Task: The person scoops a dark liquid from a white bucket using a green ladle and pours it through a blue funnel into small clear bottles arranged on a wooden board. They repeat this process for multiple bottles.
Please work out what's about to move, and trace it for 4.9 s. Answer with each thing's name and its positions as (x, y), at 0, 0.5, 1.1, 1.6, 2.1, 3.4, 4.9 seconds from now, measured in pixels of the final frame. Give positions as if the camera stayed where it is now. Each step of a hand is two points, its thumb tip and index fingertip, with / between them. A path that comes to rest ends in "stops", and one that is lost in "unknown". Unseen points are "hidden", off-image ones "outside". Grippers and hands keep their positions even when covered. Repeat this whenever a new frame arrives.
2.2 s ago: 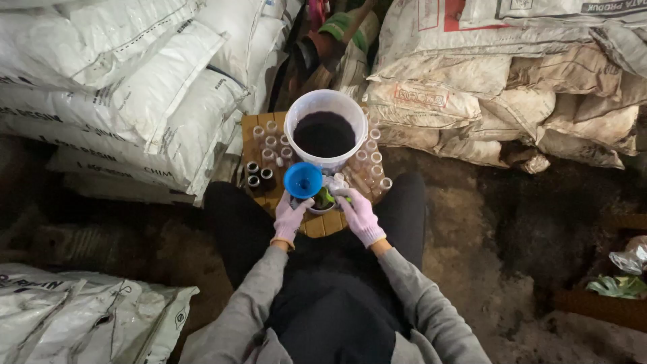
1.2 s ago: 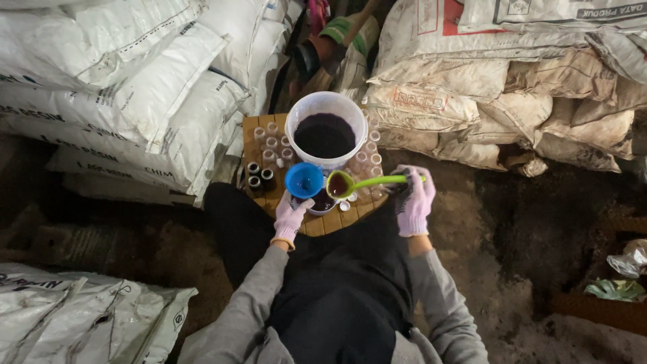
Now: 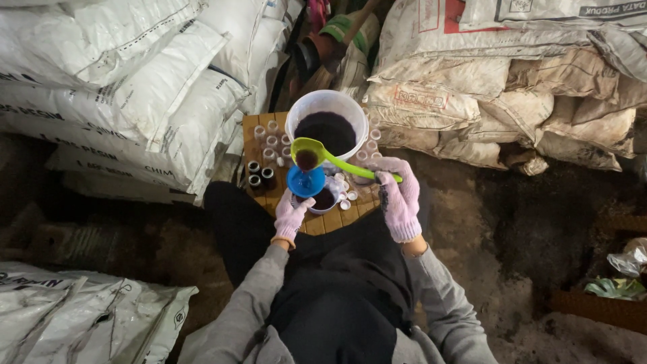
green ladle: (339, 164) (335, 165) (357, 158) (334, 190) (325, 197) (371, 174) (358, 177)
right hand: (371, 170)/(366, 166) (380, 182)/(373, 177) (402, 168)/(396, 167) (346, 194)/(340, 188) (334, 213)/(328, 209) (424, 165)/(417, 167) (390, 179)/(382, 179)

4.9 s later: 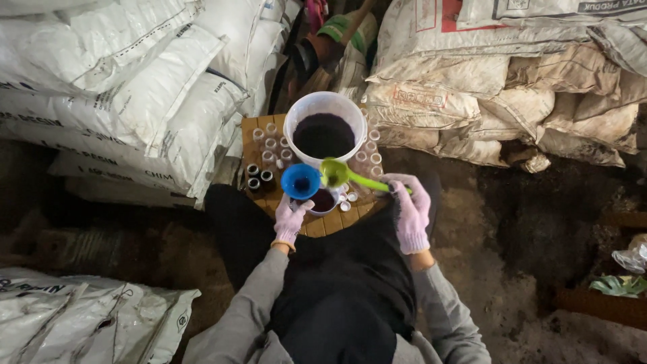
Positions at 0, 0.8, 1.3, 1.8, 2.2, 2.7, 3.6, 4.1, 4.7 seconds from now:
green ladle: (357, 179) (329, 188) stops
blue funnel: (300, 181) (300, 186) (298, 183) (296, 190) (300, 184) (303, 183) (323, 185) (307, 198) (319, 193)
small clear bottle: (295, 204) (295, 208) (293, 205) (291, 212) (293, 206) (295, 206) (293, 192) (277, 195) (269, 192)
left hand: (315, 199)/(303, 192) (315, 200)/(302, 196) (313, 199)/(302, 198) (312, 201)/(300, 201) (314, 199)/(302, 194) (313, 202)/(302, 194) (305, 202)/(291, 183) (293, 196)/(275, 186) (287, 201)/(274, 193)
right hand: (388, 181)/(381, 181) (407, 180)/(413, 180) (424, 171)/(427, 161) (410, 177)/(416, 167) (403, 183)/(406, 178) (316, 198)/(306, 187) (329, 203)/(327, 197) (307, 201)/(306, 192) (276, 199)/(279, 188)

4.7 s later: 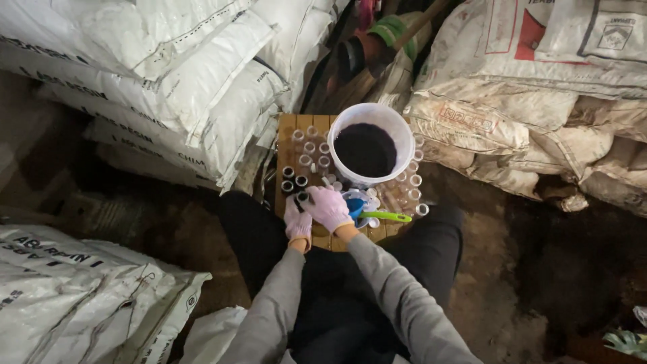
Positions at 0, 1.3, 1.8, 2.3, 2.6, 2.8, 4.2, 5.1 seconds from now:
green ladle: (378, 214) (378, 214) (378, 214) (378, 214) (378, 214) (378, 214) (378, 214) (365, 212)
blue funnel: (354, 207) (354, 207) (354, 207) (354, 207) (354, 207) (354, 207) (348, 200) (311, 183)
small clear bottle: (323, 164) (323, 164) (323, 164) (323, 164) (323, 164) (323, 167) (325, 206) (313, 204)
left hand: (316, 209)/(302, 197) (290, 169)/(293, 173) (283, 169)/(283, 175) (283, 174)/(285, 177) (285, 164)/(282, 167) (293, 164)/(289, 166) (327, 202)/(321, 191) (331, 197)/(316, 191)
right hand: (306, 205)/(309, 194) (314, 217)/(309, 206) (313, 215)/(306, 203) (313, 205)/(310, 193) (321, 186)/(320, 171) (324, 181)/(325, 165) (353, 219)/(349, 209) (381, 215)/(391, 203)

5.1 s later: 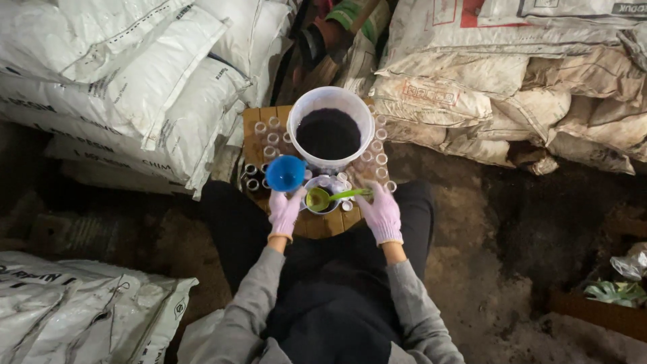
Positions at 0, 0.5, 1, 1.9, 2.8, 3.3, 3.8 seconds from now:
green ladle: (339, 195) (338, 201) (332, 204) (336, 211) stops
blue funnel: (285, 173) (290, 175) (287, 174) (277, 160) (279, 152) (285, 155) (290, 167)
small clear bottle: (288, 194) (290, 195) (287, 194) (287, 179) (285, 172) (290, 175) hidden
left hand: (306, 185)/(291, 181) (308, 191)/(296, 184) (303, 188)/(297, 188) (299, 187)/(290, 189) (302, 167)/(288, 167) (313, 172)/(294, 165) (305, 183)/(298, 175)
right hand: (356, 197)/(365, 183) (344, 204)/(347, 192) (341, 228)/(334, 221) (346, 224)/(345, 216) stops

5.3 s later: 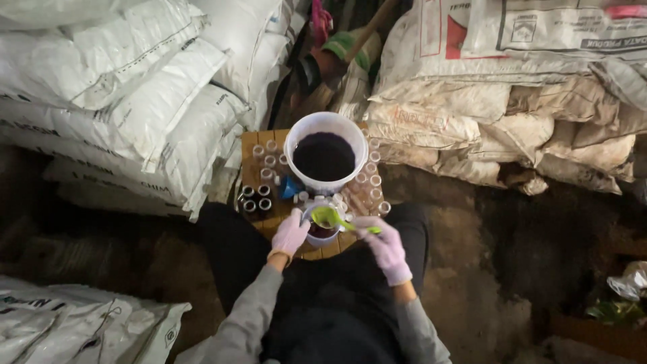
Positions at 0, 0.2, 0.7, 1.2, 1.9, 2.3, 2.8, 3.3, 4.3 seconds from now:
green ladle: (342, 222) (363, 192) (350, 147) (343, 148) (354, 148) (365, 155) (362, 142) (348, 123) (344, 154)
translucent measuring cup: (321, 223) (318, 221) (311, 149) (305, 144) (306, 146) stops
left hand: (307, 222)/(302, 221) (300, 214)/(297, 215) (293, 141)/(288, 144) (287, 137)/(283, 141) (288, 143)/(285, 144) stops
right hand: (362, 234)/(354, 229) (412, 199)/(411, 193) (357, 152)/(354, 144) (351, 143)/(351, 139) (358, 144)/(358, 140) (395, 141)/(391, 142) (406, 134)/(403, 139) (388, 138)/(386, 135) (348, 157)/(349, 152)

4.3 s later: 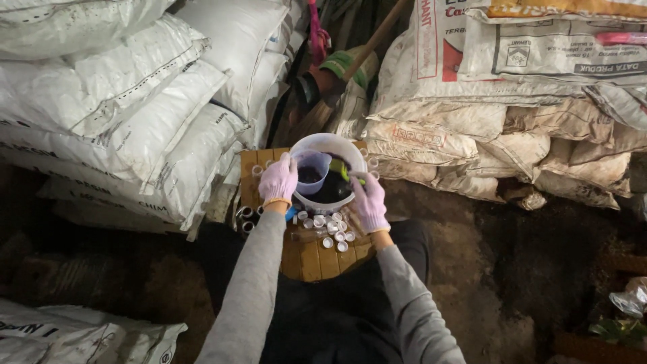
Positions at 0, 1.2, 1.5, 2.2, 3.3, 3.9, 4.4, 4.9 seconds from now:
green ladle: (346, 174) (351, 173) (356, 181) (366, 159) (359, 144) (350, 188) (368, 169) (363, 152)
right hand: (350, 177)/(350, 172) (355, 173)/(354, 168) (377, 172)/(376, 169) (406, 157)/(403, 157) (385, 170)/(384, 165) (360, 177)/(360, 177) (401, 161)/(400, 162) (409, 154)/(407, 155)

